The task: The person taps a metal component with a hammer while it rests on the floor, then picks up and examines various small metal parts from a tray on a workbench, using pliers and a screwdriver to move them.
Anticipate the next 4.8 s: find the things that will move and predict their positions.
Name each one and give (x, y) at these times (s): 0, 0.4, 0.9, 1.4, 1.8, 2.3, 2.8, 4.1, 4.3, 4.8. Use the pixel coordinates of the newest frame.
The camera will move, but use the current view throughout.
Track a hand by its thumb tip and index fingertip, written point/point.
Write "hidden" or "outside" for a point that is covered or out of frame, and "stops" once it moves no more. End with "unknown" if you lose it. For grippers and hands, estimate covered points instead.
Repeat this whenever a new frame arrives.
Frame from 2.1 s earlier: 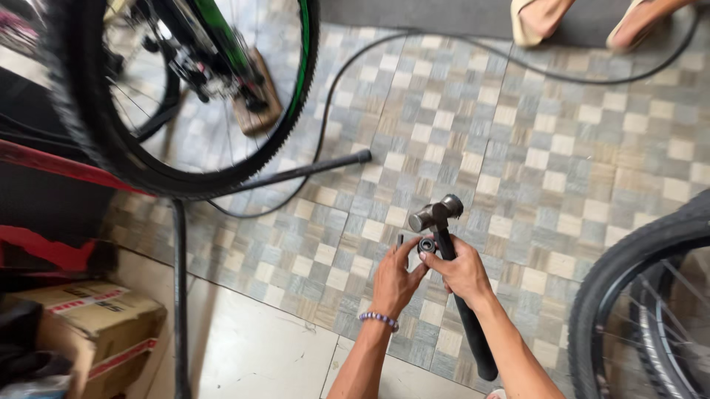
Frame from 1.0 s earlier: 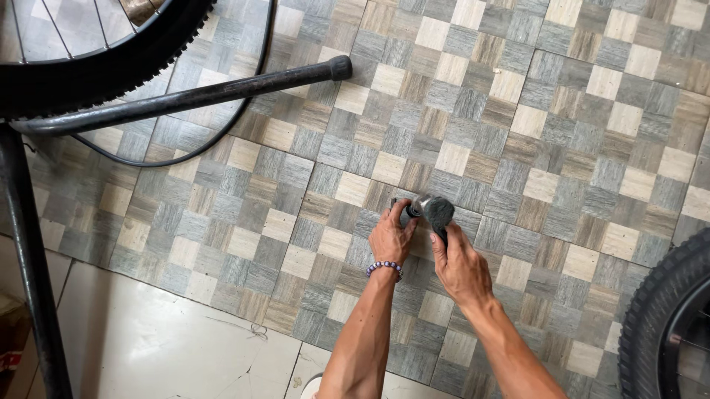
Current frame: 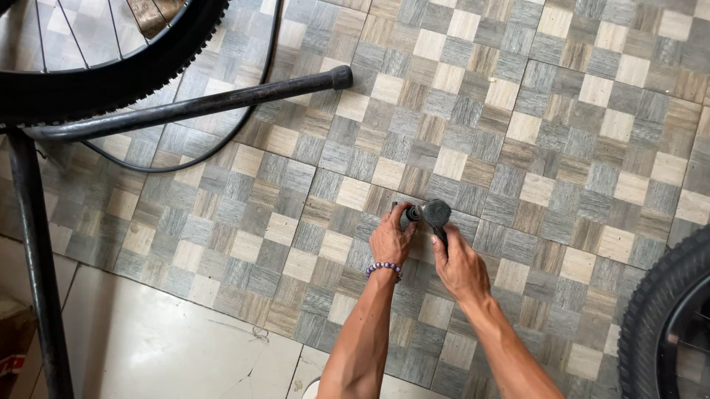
hammer with black handle: (445, 241) (482, 270) (477, 270) (466, 256) (449, 261) (441, 265) (473, 238) (462, 233) (467, 231) (469, 232)
black cylindrical freehub body: (410, 214) (411, 200) (411, 200) (411, 200) (411, 200) (411, 200) (410, 200) hidden hidden (407, 208)
short metal punch: (394, 205) (380, 194) (370, 198) (385, 211) (361, 211) (373, 194) (412, 194) hidden hidden (408, 205)
left hand: (415, 222)/(408, 205) (392, 218)/(377, 192) (375, 205)/(377, 198) (378, 216)/(376, 205) (375, 215)/(358, 212) (378, 204)/(378, 196) (413, 199)/(414, 189) (406, 205)/(414, 190) (405, 206)/(413, 190) (400, 208)/(408, 198)
right hand: (435, 239)/(441, 226) (465, 230)/(477, 220) (464, 229)/(473, 221) (452, 220)/(468, 216) (437, 225)/(445, 222) (429, 225)/(438, 226) (454, 207)/(462, 197) (431, 218)/(446, 211) (440, 217)/(448, 201) (440, 218)/(452, 209)

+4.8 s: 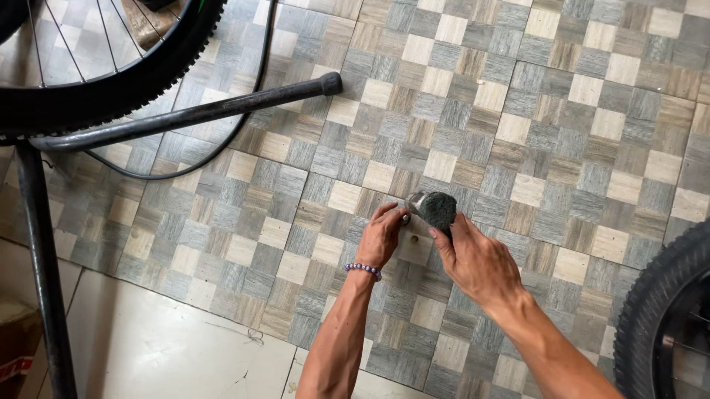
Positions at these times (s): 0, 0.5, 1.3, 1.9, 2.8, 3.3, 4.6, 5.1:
hammer with black handle: (464, 248) (445, 246) (464, 255) (457, 249) (442, 245) (462, 248) (466, 269) (401, 266)
black cylindrical freehub body: (402, 222) (402, 221) (402, 219) (403, 224) (401, 224) (402, 223) (403, 225) (426, 217)
short metal punch: (405, 217) (406, 215) (407, 211) (407, 216) (408, 217) (408, 217) (377, 218) (312, 217)
left hand: (397, 220)/(405, 210) (396, 222)/(404, 213) (399, 219)/(405, 207) (398, 226)/(405, 212) (399, 226)/(405, 213) (403, 226)/(408, 217) (376, 225)/(369, 215) (411, 217)/(412, 201)
right hand: (434, 234)/(447, 223) (419, 236)/(432, 227) (424, 238)/(433, 218) (427, 233)/(443, 233) (419, 234)/(437, 227) (437, 230)/(447, 221) (444, 253)/(467, 235) (419, 231)/(432, 207)

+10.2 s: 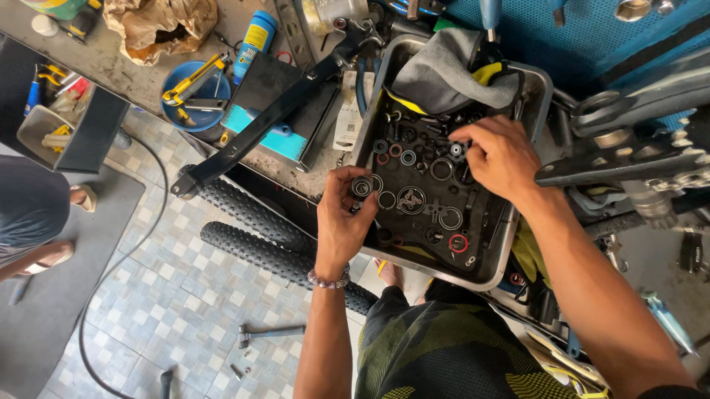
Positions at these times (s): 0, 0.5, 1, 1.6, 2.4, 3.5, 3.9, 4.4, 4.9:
black cylindrical freehub body: (362, 187) (361, 188) (364, 196) (402, 221) outside outside (312, 388) (197, 316) (227, 266)
left hand: (376, 193)/(363, 172) (376, 193)/(365, 173) (378, 203)/(376, 177) (430, 207)/(427, 199) outside outside (315, 374)/(317, 355) (201, 310)/(207, 299) (232, 255)/(231, 249)
right hand: (472, 148)/(456, 141) (398, 167)/(397, 148) (398, 174)/(400, 152) (449, 165)/(451, 156) outside outside outside/(314, 396) (251, 256)/(250, 237) (281, 218)/(288, 216)

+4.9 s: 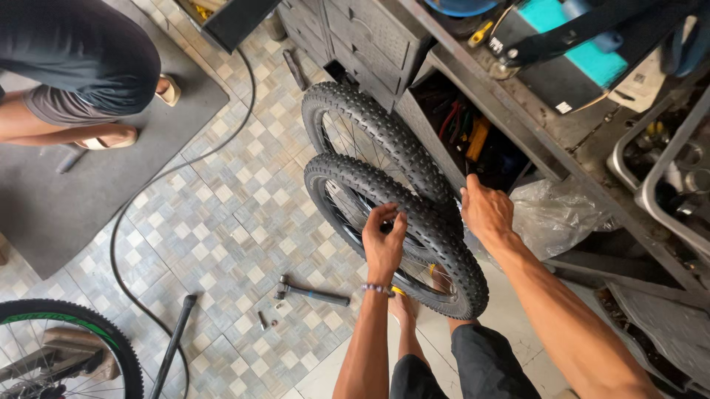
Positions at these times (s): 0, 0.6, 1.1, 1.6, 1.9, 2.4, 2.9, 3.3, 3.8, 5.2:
black cylindrical freehub body: (386, 226) (362, 215) (354, 219) (355, 215) (369, 201) (399, 223) outside outside outside outside
dark tool drawer: (466, 139) (452, 140) (445, 138) (435, 144) (439, 144) (459, 148) stops
left hand: (403, 214)/(395, 207) (372, 203)/(363, 199) (365, 204)/(357, 201) (367, 203)/(360, 196) (380, 194)/(373, 189) (421, 213)/(414, 199) outside outside outside outside
right hand: (462, 190)/(472, 189) (427, 213)/(432, 211) (417, 213)/(426, 213) (421, 200)/(434, 200) (436, 194)/(450, 187) (448, 201)/(463, 158) outside outside outside outside

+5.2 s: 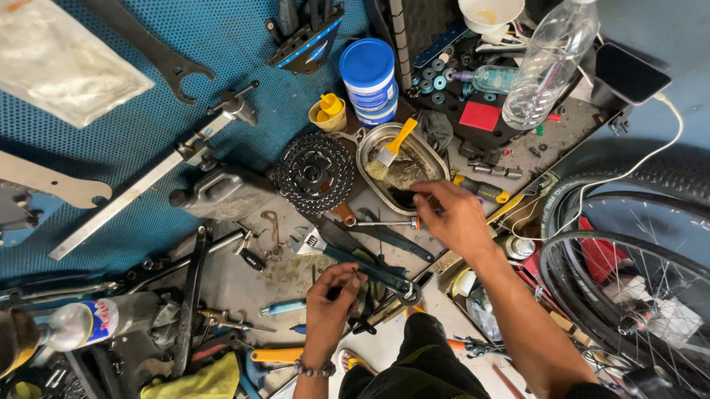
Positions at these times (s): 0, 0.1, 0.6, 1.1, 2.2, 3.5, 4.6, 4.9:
black cylindrical freehub body: (334, 292) (331, 294) (295, 361) outside outside outside outside outside
yellow-green cloth: (194, 382) (194, 382) (194, 382) (194, 382) (189, 376) outside stops
teal-handled pliers: hidden hidden hidden hidden hidden (175, 354) outside outside
left hand: (355, 281)/(356, 268) (353, 282)/(353, 268) (312, 342)/(306, 327) outside outside outside outside outside
right hand: (417, 201)/(415, 188) (404, 205)/(401, 193) (293, 320)/(284, 312) outside (113, 366)/(112, 352) (181, 358)/(179, 350) outside outside

